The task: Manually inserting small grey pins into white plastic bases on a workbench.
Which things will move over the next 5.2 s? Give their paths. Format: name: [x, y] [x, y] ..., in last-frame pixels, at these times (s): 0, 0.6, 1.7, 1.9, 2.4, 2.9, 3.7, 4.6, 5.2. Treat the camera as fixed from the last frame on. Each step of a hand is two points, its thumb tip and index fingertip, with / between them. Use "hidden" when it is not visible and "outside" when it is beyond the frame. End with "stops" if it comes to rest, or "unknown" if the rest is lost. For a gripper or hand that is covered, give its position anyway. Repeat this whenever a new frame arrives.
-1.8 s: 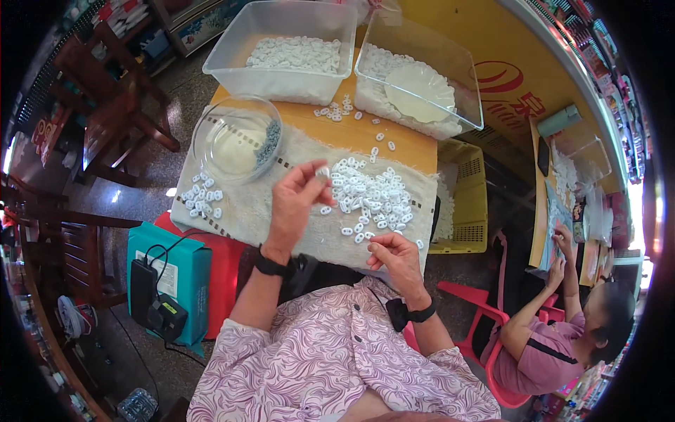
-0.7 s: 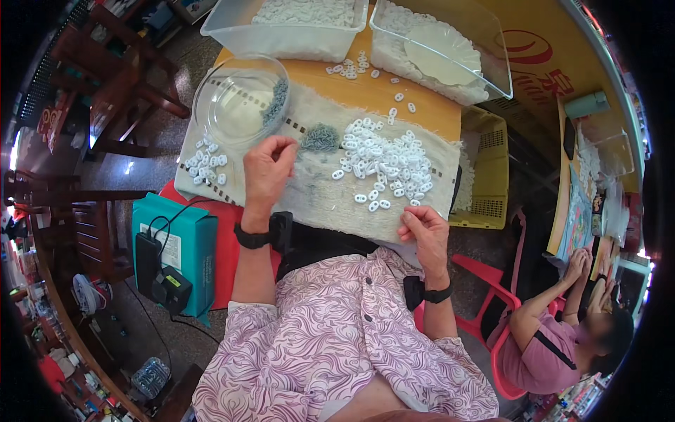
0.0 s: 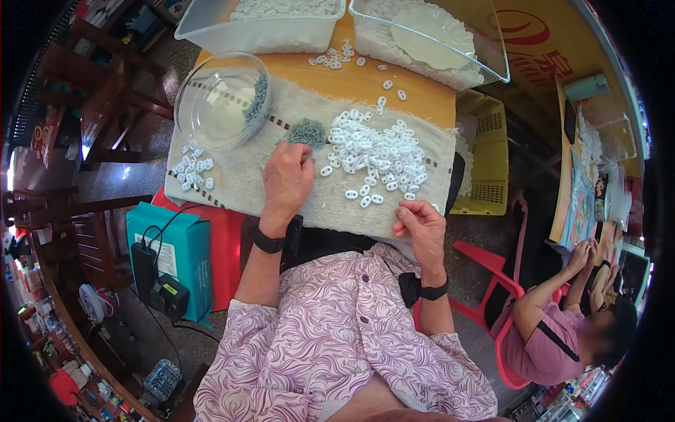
left hand: [307, 159]/[305, 152] [308, 158]/[306, 155] [347, 189]/[354, 187] [351, 193]/[358, 188] [351, 194]/[358, 196] [349, 191]/[357, 196] [359, 199]/[364, 204] stops
right hand: [403, 210]/[401, 204] [401, 212]/[399, 206] [386, 206]/[386, 202] [391, 202]/[392, 195] [390, 200]/[391, 193] [385, 196]/[388, 190] [373, 212]/[374, 205] [381, 195]/[385, 189] [391, 199]/[388, 193]

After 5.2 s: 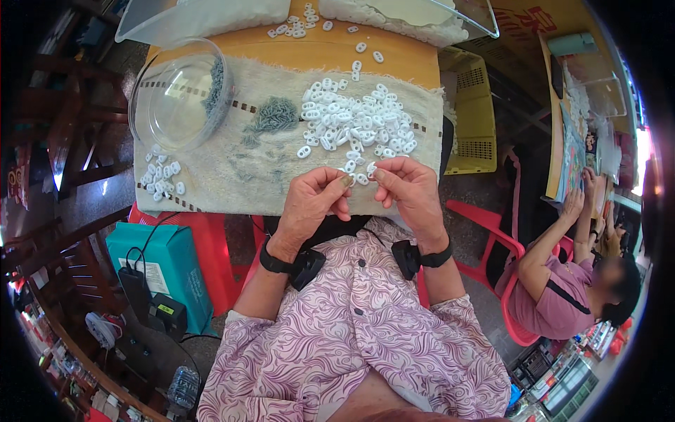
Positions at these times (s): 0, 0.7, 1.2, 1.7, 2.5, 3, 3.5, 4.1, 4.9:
white oval plastic base: [371, 169] [361, 179] stops
right hand: [380, 173]/[376, 166] [368, 185]/[367, 177] [367, 183]/[366, 173] [367, 183]/[364, 175] [365, 188]/[366, 180] [365, 183]/[362, 176] stops

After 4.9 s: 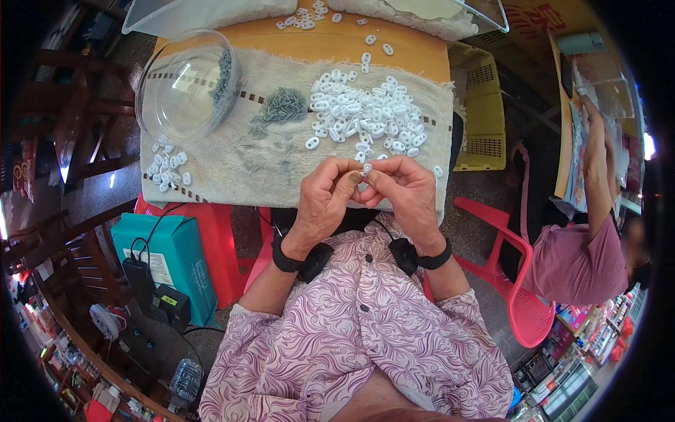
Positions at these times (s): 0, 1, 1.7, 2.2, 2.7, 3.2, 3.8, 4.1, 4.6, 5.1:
white oval plastic base: [366, 169] [366, 170] [366, 171] [369, 169] [396, 169] [397, 172] [393, 172] [397, 172] [394, 178] [382, 173]
left hand: [356, 174]/[356, 173] [357, 176]/[360, 177] [357, 173]/[360, 175] [357, 174]/[362, 176] [341, 170]/[341, 164] [357, 182]/[360, 166] [356, 182]/[359, 163] [361, 182]/[364, 159] [360, 183]/[366, 165] [369, 187]/[369, 168]
right hand: [374, 174]/[370, 166] [375, 175]/[371, 171] [375, 175]/[370, 169] [375, 176]/[370, 167] [398, 174]/[394, 169] [397, 178]/[395, 172] [394, 178]/[392, 174] [398, 178]/[396, 172] [397, 183]/[394, 176] [386, 178]/[383, 174]

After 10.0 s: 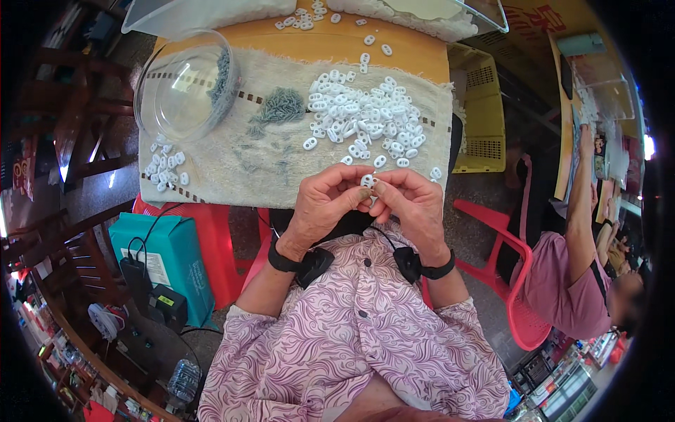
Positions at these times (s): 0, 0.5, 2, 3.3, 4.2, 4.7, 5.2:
white oval plastic base: [367, 181] [369, 185] [369, 189] [372, 196] [373, 190] stops
right hand: [379, 185]/[374, 180] [383, 187]/[377, 182] [382, 190]/[376, 186] [381, 195]/[380, 197] [385, 193]/[379, 190] [383, 194]/[382, 199] [386, 190]/[379, 192]

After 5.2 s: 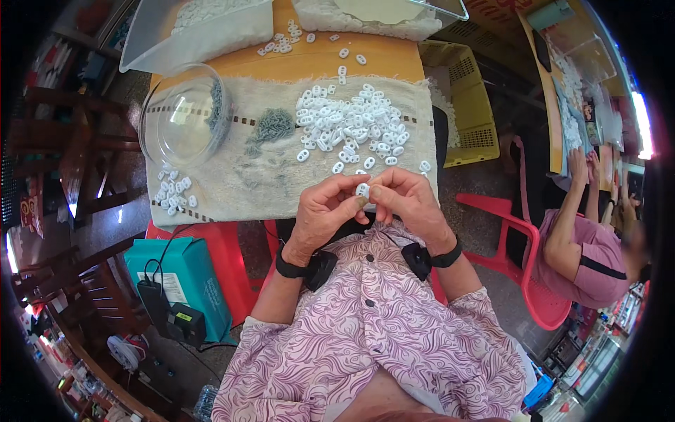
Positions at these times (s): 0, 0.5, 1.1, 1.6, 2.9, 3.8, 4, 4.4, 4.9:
white oval plastic base: [363, 191] [361, 193] [360, 188] [349, 180] hidden hidden hidden hidden hidden
left hand: [362, 201]/[367, 179] [361, 203]/[366, 184] [359, 197]/[362, 178] [349, 186]/[356, 171] [338, 257]/[347, 234] [350, 164]/[357, 157] [351, 166]/[355, 155] [352, 164]/[353, 159] [356, 174]/[361, 164]
right hand: [377, 187]/[372, 190] [376, 188]/[374, 196] [372, 185]/[368, 188] [374, 184]/[372, 187] [398, 168]/[396, 172] [392, 172]/[391, 175] [391, 172]/[390, 175] [393, 173]/[392, 174] [382, 180]/[377, 171]

